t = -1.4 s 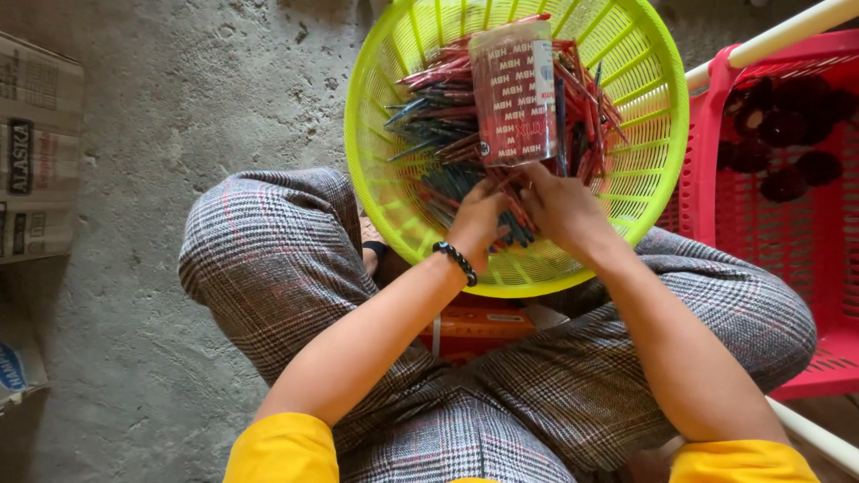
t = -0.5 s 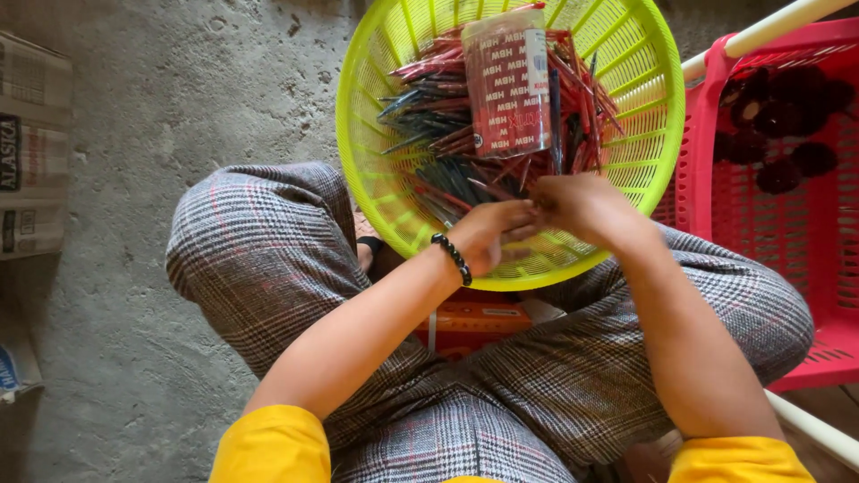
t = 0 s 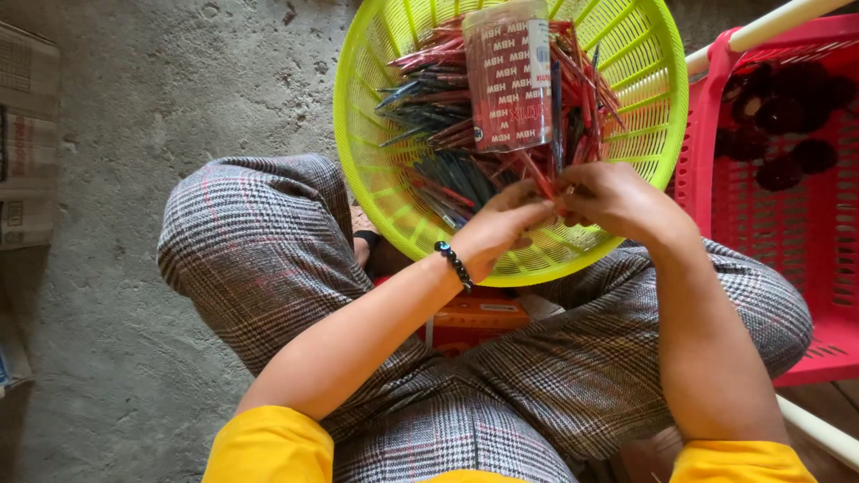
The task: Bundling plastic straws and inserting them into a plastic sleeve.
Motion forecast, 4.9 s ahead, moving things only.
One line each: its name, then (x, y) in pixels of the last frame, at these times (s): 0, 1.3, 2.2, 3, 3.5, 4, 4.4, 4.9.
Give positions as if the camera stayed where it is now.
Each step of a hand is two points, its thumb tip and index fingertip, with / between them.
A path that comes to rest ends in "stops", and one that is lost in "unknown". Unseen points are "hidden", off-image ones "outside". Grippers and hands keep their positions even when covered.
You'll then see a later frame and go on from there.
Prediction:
red pen: (538, 178) (505, 154) hidden hidden hidden hidden hidden hidden
red pen: hidden hidden hidden hidden hidden hidden (527, 183) (537, 168)
left hand: (550, 204)/(555, 189) (516, 176)/(523, 170) (512, 175)/(503, 152) (513, 179)/(502, 156) (521, 185)/(520, 186) (519, 189)/(523, 192) (519, 189)/(519, 180) (536, 187)/(528, 167)
right hand: (559, 202)/(556, 193) (515, 179)/(508, 157) (526, 194)/(510, 146) (523, 196)/(515, 168) (530, 220)/(534, 209) (529, 225)/(526, 211) (565, 215)/(563, 201) (544, 189)/(550, 190)

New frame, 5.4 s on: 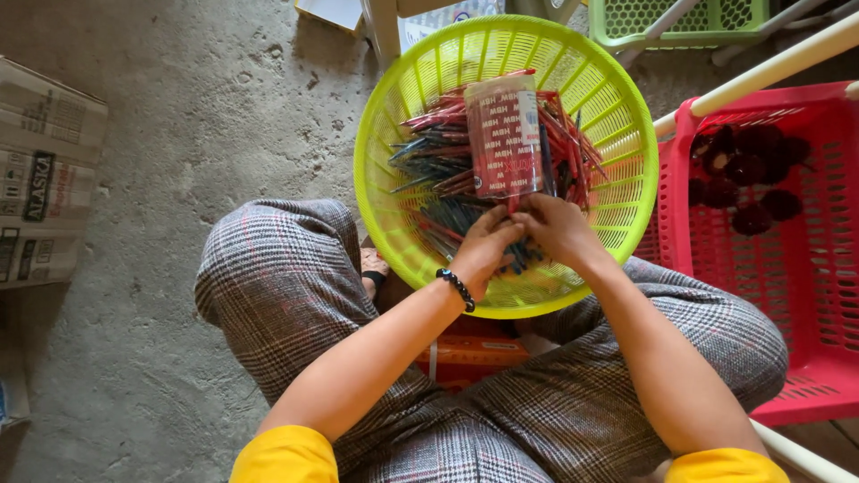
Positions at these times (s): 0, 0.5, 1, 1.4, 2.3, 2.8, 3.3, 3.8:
red pen: hidden hidden hidden hidden hidden hidden (543, 245) (525, 236)
left hand: (520, 224)/(509, 205) (519, 225)/(513, 206) (539, 223)/(523, 191) (539, 217)/(516, 188) unknown
right hand: (517, 216)/(518, 205) (520, 222)/(520, 202) (533, 234)/(532, 192) (529, 237)/(531, 192) (560, 230)/(566, 230) (548, 267)/(553, 269) (554, 238)/(545, 235) (537, 260)/(536, 247)

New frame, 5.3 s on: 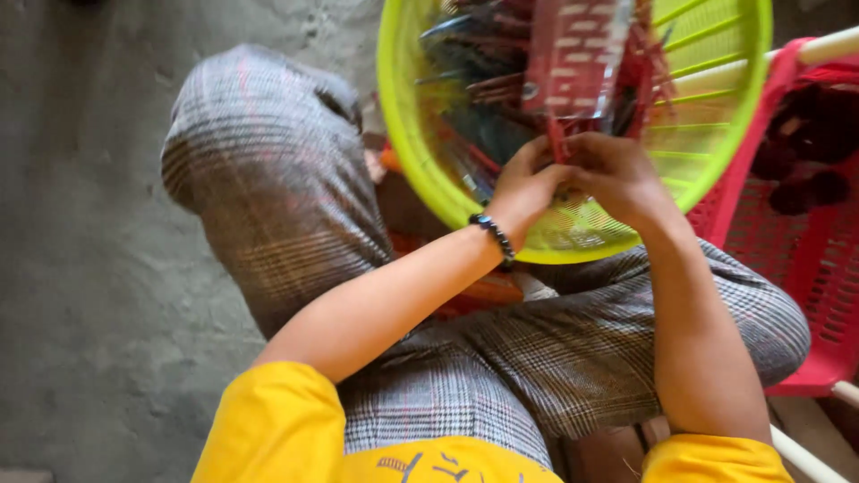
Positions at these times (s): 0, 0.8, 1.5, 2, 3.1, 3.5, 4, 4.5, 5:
red pen: hidden hidden hidden hidden (581, 171) (565, 184) (608, 157) (566, 150) (561, 137)
left hand: (573, 166)/(573, 144) (560, 163)/(541, 142) (560, 156)/(550, 126) (564, 166)/(550, 138) (555, 206)/(542, 197) (565, 208)/(530, 200) (562, 227)/(547, 203) (565, 211)/(548, 146) (562, 196)/(540, 126)
right hand: (566, 174)/(558, 156) (570, 166)/(569, 155) (566, 174)/(561, 125) (570, 187)/(563, 126) (602, 180)/(597, 169) (591, 197)/(589, 176) (631, 194)/(634, 181) (569, 180)/(566, 150) (564, 150)/(557, 156)

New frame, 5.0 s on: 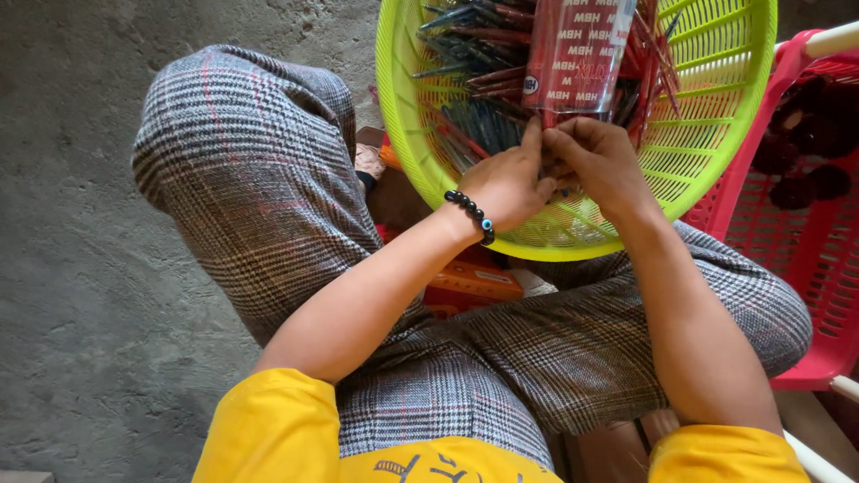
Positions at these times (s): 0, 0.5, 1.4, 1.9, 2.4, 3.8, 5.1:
red pen: hidden hidden hidden hidden (535, 172) (564, 125) hidden
left hand: (551, 182)/(528, 110) (550, 180)/(525, 119) (535, 196)/(524, 175) (538, 207)/(536, 184) (537, 207)/(531, 193) (571, 159)/(568, 126) (566, 147)/(563, 115)
right hand: (553, 134)/(545, 141) (558, 141)/(546, 126) (574, 176)/(576, 169) (558, 179)/(566, 165) (560, 182)/(563, 171) (567, 138)/(565, 134) (570, 165)/(572, 102)

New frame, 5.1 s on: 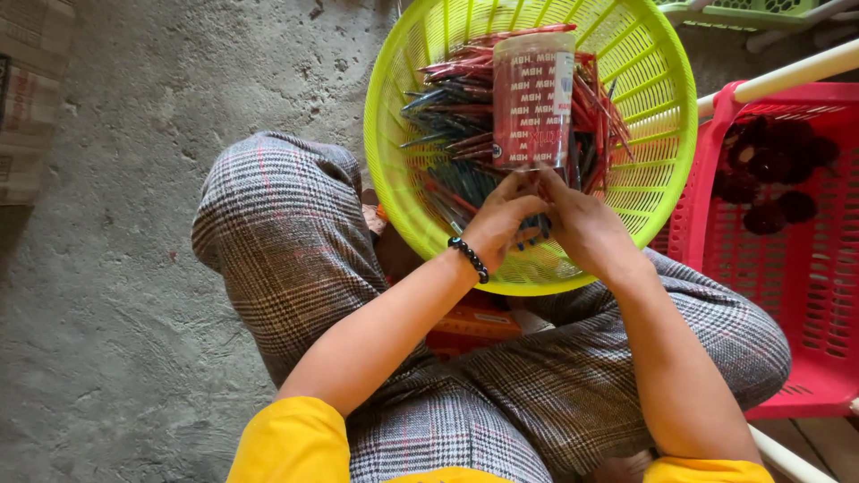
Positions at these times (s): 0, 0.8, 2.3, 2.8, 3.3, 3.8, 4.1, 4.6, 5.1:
red pen: hidden (562, 204) (558, 204) (542, 192) (536, 186) hidden hidden hidden hidden
left hand: (544, 199)/(540, 172) (527, 199)/(518, 179) (555, 211)/(560, 198) (532, 193)/(538, 182) (536, 200)/(544, 188) (533, 200)/(533, 182) (525, 197)/(531, 178) (511, 197)/(520, 198) (530, 207)/(537, 214)
right hand: (550, 214)/(545, 162) (586, 218)/(561, 184) (563, 215)/(568, 208) (548, 215)/(549, 204) (547, 200)/(552, 200) (547, 212)/(534, 182) (558, 225)/(546, 171) (555, 229)/(546, 224) (525, 233)/(529, 223)

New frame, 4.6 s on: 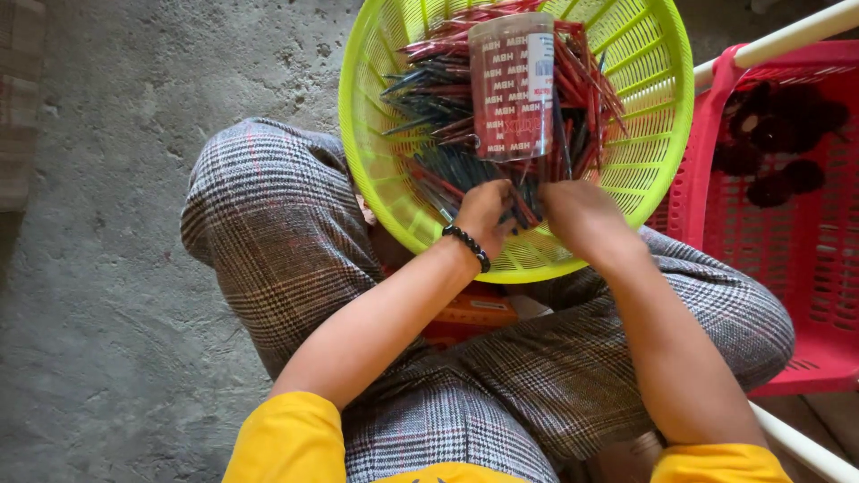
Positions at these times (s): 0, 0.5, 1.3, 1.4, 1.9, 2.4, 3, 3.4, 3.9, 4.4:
red pen: (528, 208) (528, 197) (528, 175) (530, 176) (547, 186) (518, 175) (514, 165) (512, 165) hidden hidden
left hand: (507, 182)/(516, 182) (527, 191)/(535, 198) (542, 188)/(554, 197) (539, 188)/(552, 195) (544, 193)/(556, 193) (524, 187)/(535, 183) (508, 181)/(518, 170) (505, 182)/(514, 171) (511, 186)/(511, 159) (505, 183)/(500, 162)
right hand: (553, 212)/(543, 207) (524, 217)/(527, 207) (570, 202)/(572, 191) (570, 203)/(572, 193) (578, 205)/(573, 193) (529, 204)/(530, 183) (517, 175)/(523, 172) (525, 183)/(523, 166) (532, 200)/(515, 154) (538, 215)/(512, 156)

